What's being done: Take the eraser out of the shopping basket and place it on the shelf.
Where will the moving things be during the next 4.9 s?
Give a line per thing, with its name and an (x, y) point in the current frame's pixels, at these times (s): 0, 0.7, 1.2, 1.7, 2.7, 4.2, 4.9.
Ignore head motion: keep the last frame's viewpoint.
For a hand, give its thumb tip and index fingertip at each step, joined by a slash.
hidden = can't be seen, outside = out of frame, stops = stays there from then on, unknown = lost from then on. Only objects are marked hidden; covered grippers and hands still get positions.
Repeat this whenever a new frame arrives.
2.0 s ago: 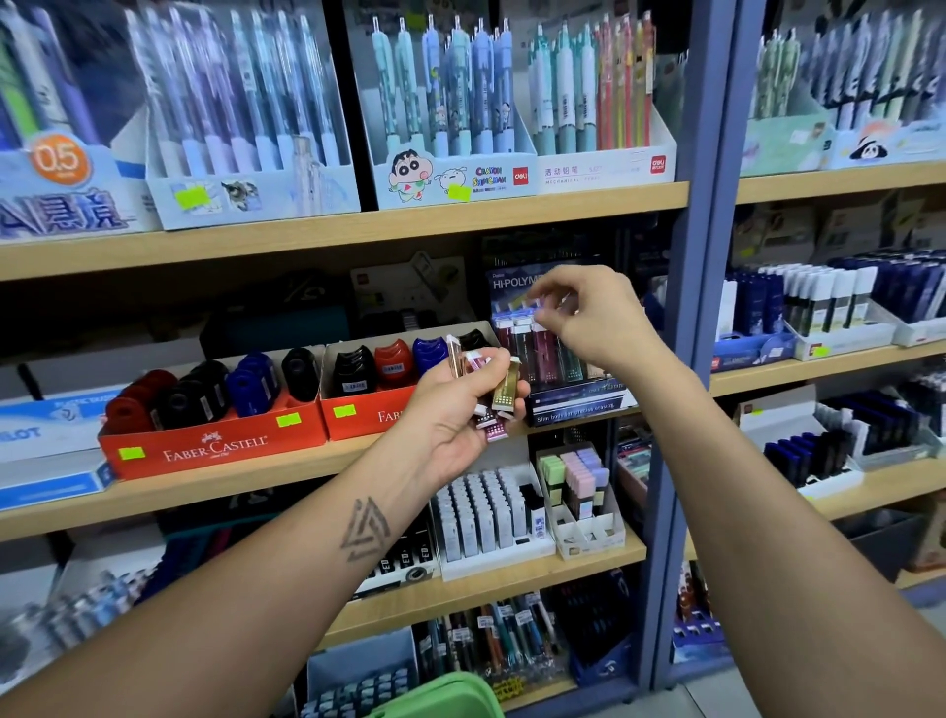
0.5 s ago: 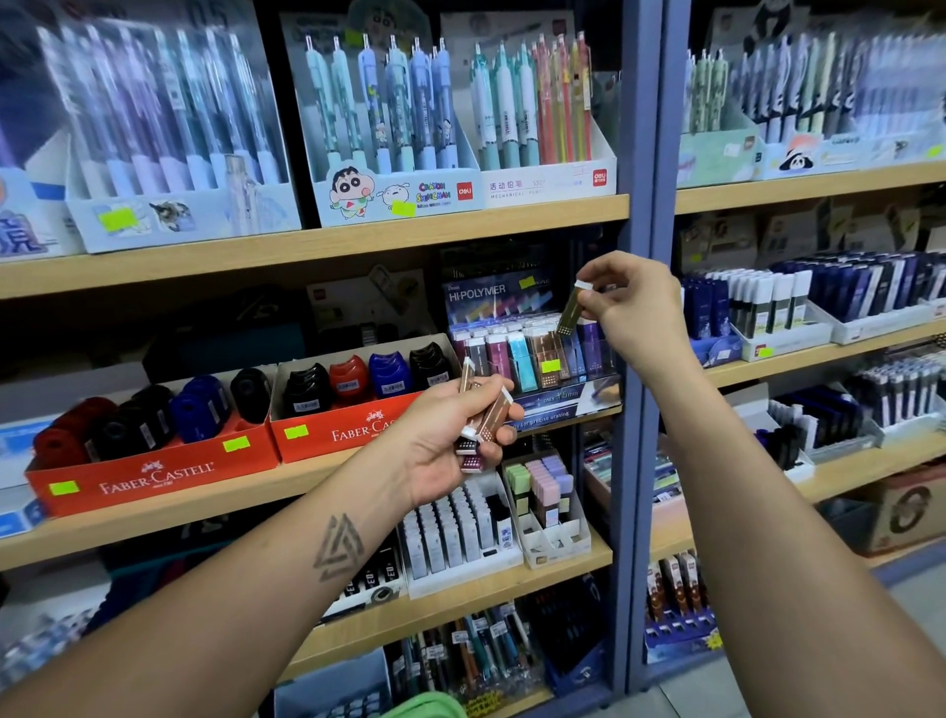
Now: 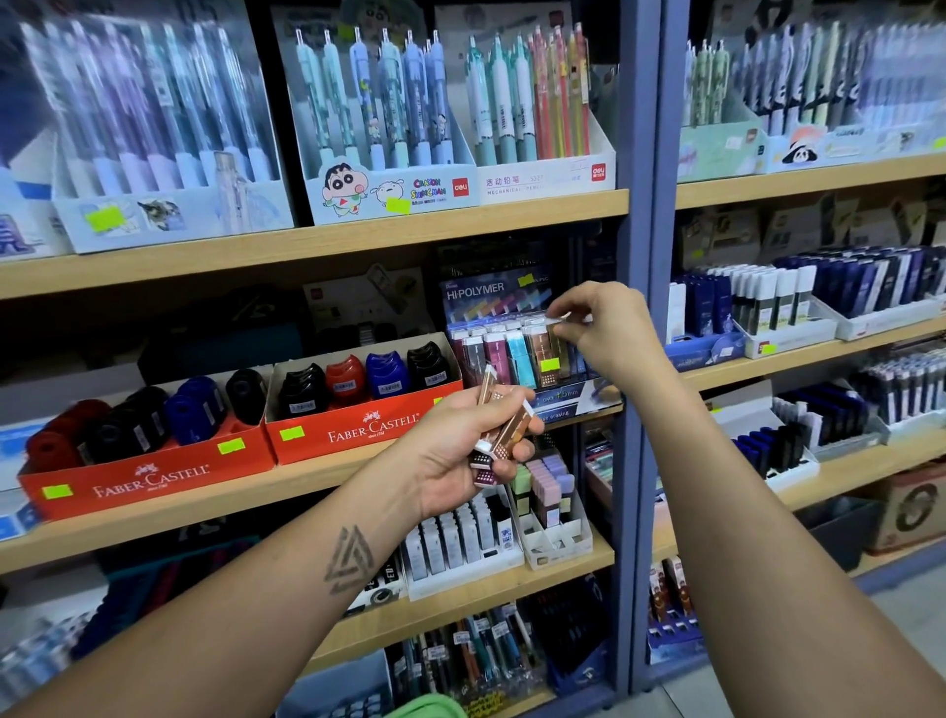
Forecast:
bunch of brown and pink lead refill cases: (494, 434) (528, 442) (521, 445) (498, 453) (499, 448) (501, 419) (503, 429)
copper-brown lead refill case: (486, 388) (525, 398) (521, 389) (521, 357) (554, 315) hidden hidden
copper-brown lead refill case: (514, 429) (551, 442) (545, 436) (517, 445) (521, 435) (554, 326) (566, 325)
left hand: (528, 402)/(534, 400) (569, 414)/(571, 413) (566, 411)/(568, 408) (536, 421)/(544, 417) (531, 420)/(539, 411) (525, 401)/(526, 377) (526, 406)/(539, 387)
right hand: (557, 323)/(548, 313) (605, 311)/(588, 303) (536, 386)/(522, 371) (546, 335)/(533, 322) (571, 297)/(562, 287) (561, 312)/(555, 296) (572, 306)/(571, 296)

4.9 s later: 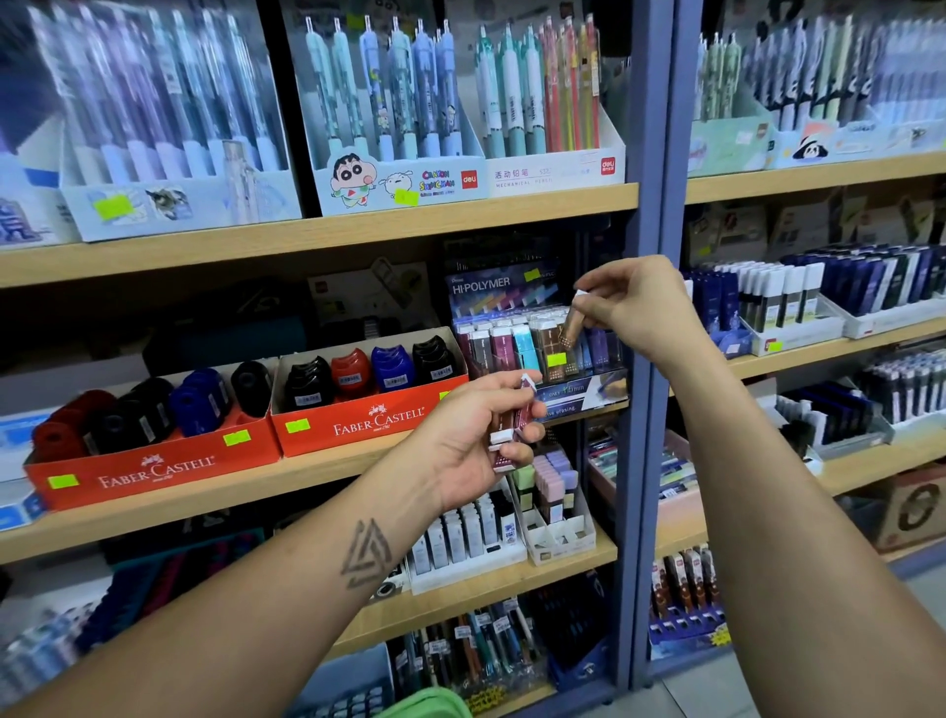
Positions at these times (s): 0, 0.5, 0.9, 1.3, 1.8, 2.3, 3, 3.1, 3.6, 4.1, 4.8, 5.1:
bunch of brown and pink lead refill cases: (510, 423) (507, 425) (508, 422) (512, 433) (520, 432) (506, 414) (493, 418) (493, 418) (481, 412) (469, 446) (439, 442) (428, 383)
copper-brown lead refill case: (503, 419) (498, 421) (502, 418) (498, 423) (515, 371) (515, 334) (508, 338) (520, 342) (517, 322) (522, 290) (491, 294) (502, 277)
dark gray lead refill case: hidden hidden hidden hidden hidden hidden (500, 382) (494, 373) (491, 365) (504, 338) (478, 360) hidden
left hand: (534, 401)/(546, 382) (524, 399)/(542, 384) (487, 340)/(540, 391) (491, 349)/(548, 386) (527, 442)/(548, 388) (533, 413)/(539, 390) (529, 390)/(535, 405) (522, 381)/(536, 403) (493, 361)/(527, 395) (493, 418)/(513, 437) (481, 404)/(486, 402) (454, 360)/(461, 340)
right hand: (580, 301)/(579, 291) (581, 294)/(578, 291) (507, 356)/(518, 351) (510, 406)/(508, 389) (538, 358)/(538, 348) (528, 356)/(522, 350) (516, 376)/(482, 339) (519, 375)/(484, 344) (511, 345)/(491, 316) (510, 315)/(494, 289) (484, 313)/(473, 279) (510, 309)/(476, 265)

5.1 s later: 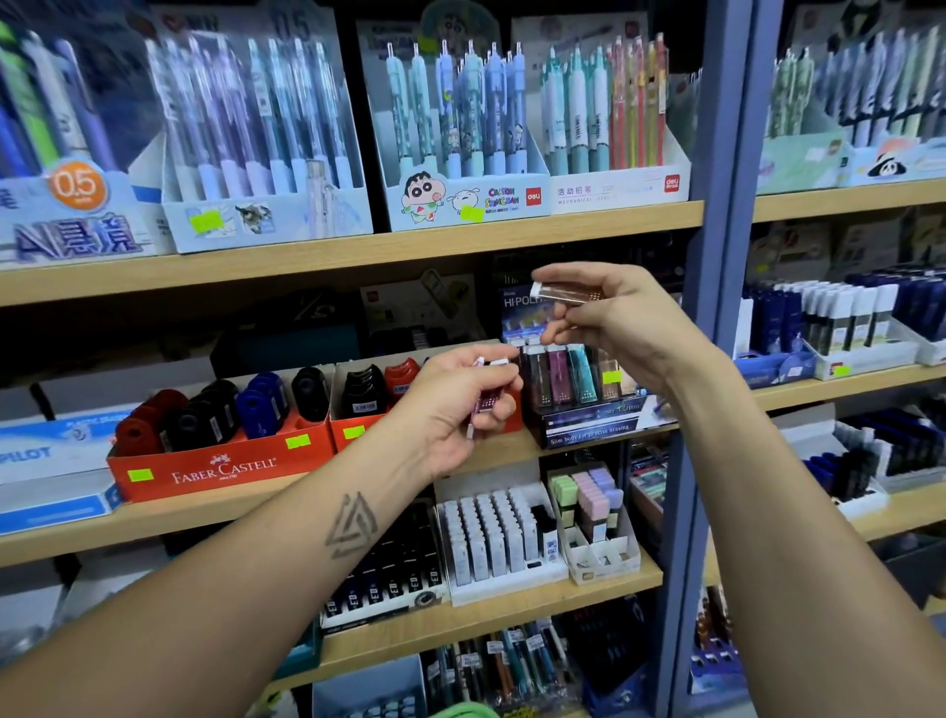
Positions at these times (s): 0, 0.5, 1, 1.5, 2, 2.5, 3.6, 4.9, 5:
bunch of brown and pink lead refill cases: (485, 395) (465, 362) (470, 360) (473, 363) (469, 367) (471, 369) (485, 368) (499, 363) (500, 356)
copper-brown lead refill case: (563, 293) (555, 304) (542, 319) (535, 325) (544, 323) (540, 324) hidden hidden hidden
pink lead refill case: hidden hidden hidden hidden hidden hidden (501, 351) (508, 370) (511, 361)
pink lead refill case: hidden hidden hidden hidden hidden hidden (474, 372) (487, 352) (486, 342)
left hand: (513, 374)/(518, 354) (485, 335)/(493, 334) (490, 338)/(497, 335) (484, 354)/(499, 349) (483, 354)/(489, 347) (482, 356)/(487, 345) (507, 352)/(514, 341) (507, 348)/(508, 316) (506, 335)/(505, 302)
right hand: (569, 325)/(537, 280) (553, 300)/(524, 283) (542, 317)/(547, 308) (544, 324)/(544, 312) (553, 322)/(551, 311) (547, 324)/(544, 313) (528, 297)/(520, 300) (530, 335)/(544, 329) (522, 355)/(543, 335)

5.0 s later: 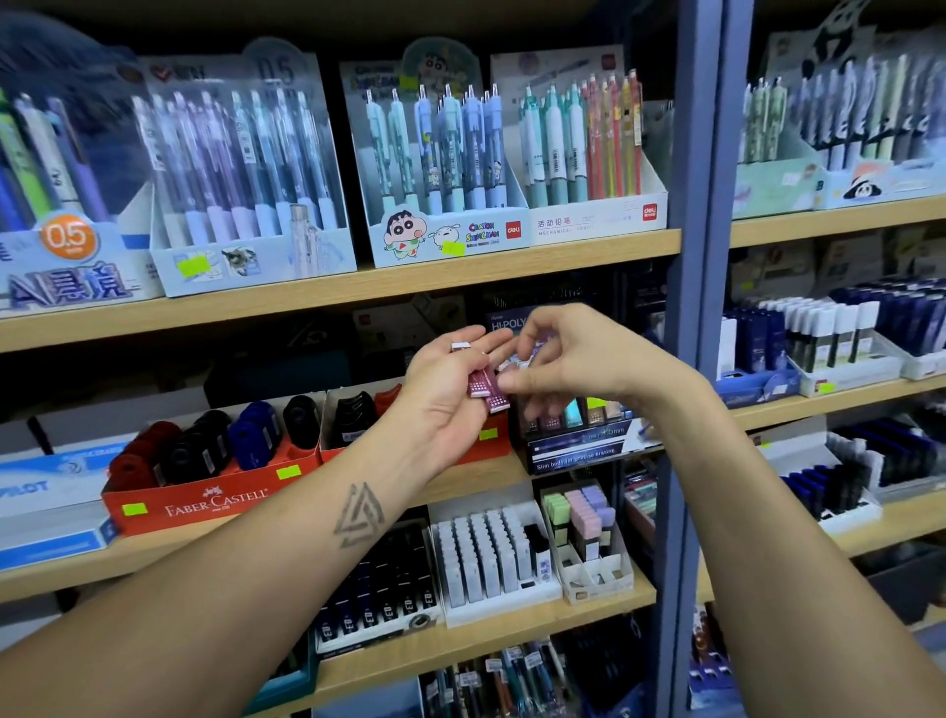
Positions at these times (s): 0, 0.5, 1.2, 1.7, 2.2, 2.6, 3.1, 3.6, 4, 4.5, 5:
bunch of brown and pink lead refill cases: (485, 385) (482, 380) (504, 389) hidden hidden hidden hidden hidden hidden hidden hidden
pink lead refill case: (495, 391) (532, 349) (548, 395) (549, 399) (550, 403) (550, 403) hidden hidden hidden hidden hidden
pink lead refill case: (471, 372) (478, 373) (505, 388) (528, 361) (549, 372) (544, 368) hidden hidden hidden hidden hidden
left hand: (490, 365)/(489, 332) (506, 362)/(513, 344) (517, 370)/(531, 354) (534, 390)/(526, 365) (505, 394)/(519, 330) (499, 385)/(517, 343) (362, 646)/(377, 641) outside outside outside outside
right hand: (504, 387)/(525, 366) (545, 378)/(518, 319) (546, 377)/(547, 369) (540, 354)/(535, 339) (548, 361)/(541, 348) (555, 365)/(533, 352) (409, 642)/(406, 649) outside outside outside outside

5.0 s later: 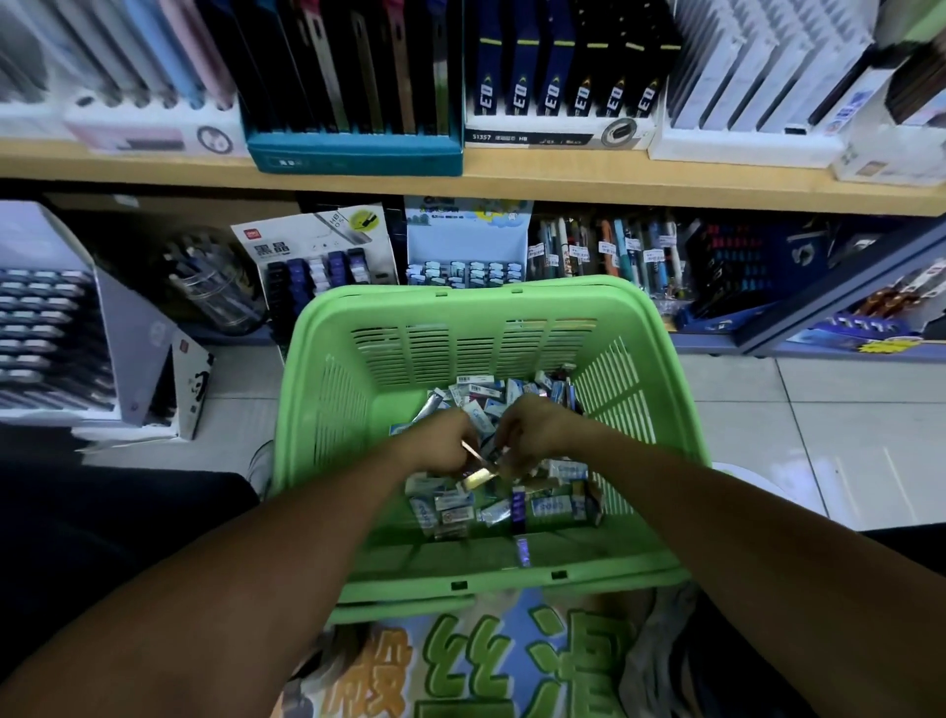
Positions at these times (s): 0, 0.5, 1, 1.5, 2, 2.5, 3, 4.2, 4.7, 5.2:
bunch of blue, purple and brown lead refill cases: (473, 454) (450, 464) (429, 457) (429, 463) hidden hidden hidden (654, 208) outside hidden
gold lead refill case: (479, 477) (479, 477) (479, 477) (479, 477) hidden hidden hidden (779, 193) hidden hidden
left hand: (464, 458)/(475, 460) (441, 468)/(463, 456) (432, 450)/(435, 460) (458, 426)/(442, 457) (425, 460)/(425, 442) (413, 448)/(409, 439) (428, 454)/(415, 456) (772, 110)/(750, 155) unknown
right hand: (512, 464)/(501, 452) (465, 455)/(454, 441) (523, 502)/(516, 494) (473, 468)/(470, 466) (481, 486)/(474, 461) (457, 490)/(462, 476) (464, 488)/(463, 467) (762, 209)/(747, 134) unknown

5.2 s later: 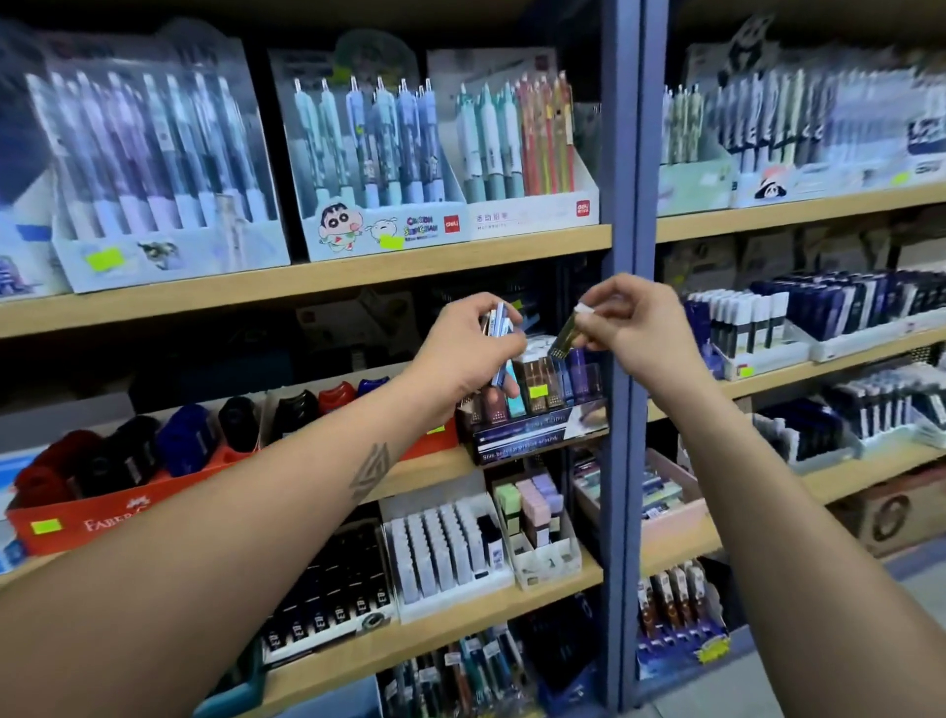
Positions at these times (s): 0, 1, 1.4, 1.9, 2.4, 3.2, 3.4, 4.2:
bunch of blue, purple and brown lead refill cases: (497, 343) (432, 364) (428, 356) (432, 368) (468, 335) (465, 332) (485, 336) (485, 343)
gold lead refill case: (569, 332) (510, 334) (503, 326) (507, 336) (554, 320) (554, 320) (554, 346) hidden
left hand: (517, 346)/(515, 330) (457, 360)/(444, 343) (455, 348)/(449, 341) (467, 360)/(462, 352) (505, 335)/(492, 325) (496, 341)/(481, 332) (512, 339)/(501, 333) (513, 317)/(522, 323)
right hand: (581, 317)/(585, 313) (521, 318)/(523, 315) (514, 311)/(515, 307) (525, 322)/(521, 318) (577, 304)/(573, 297) (577, 302)/(570, 296) (567, 322)/(560, 316) (540, 309)/(534, 305)

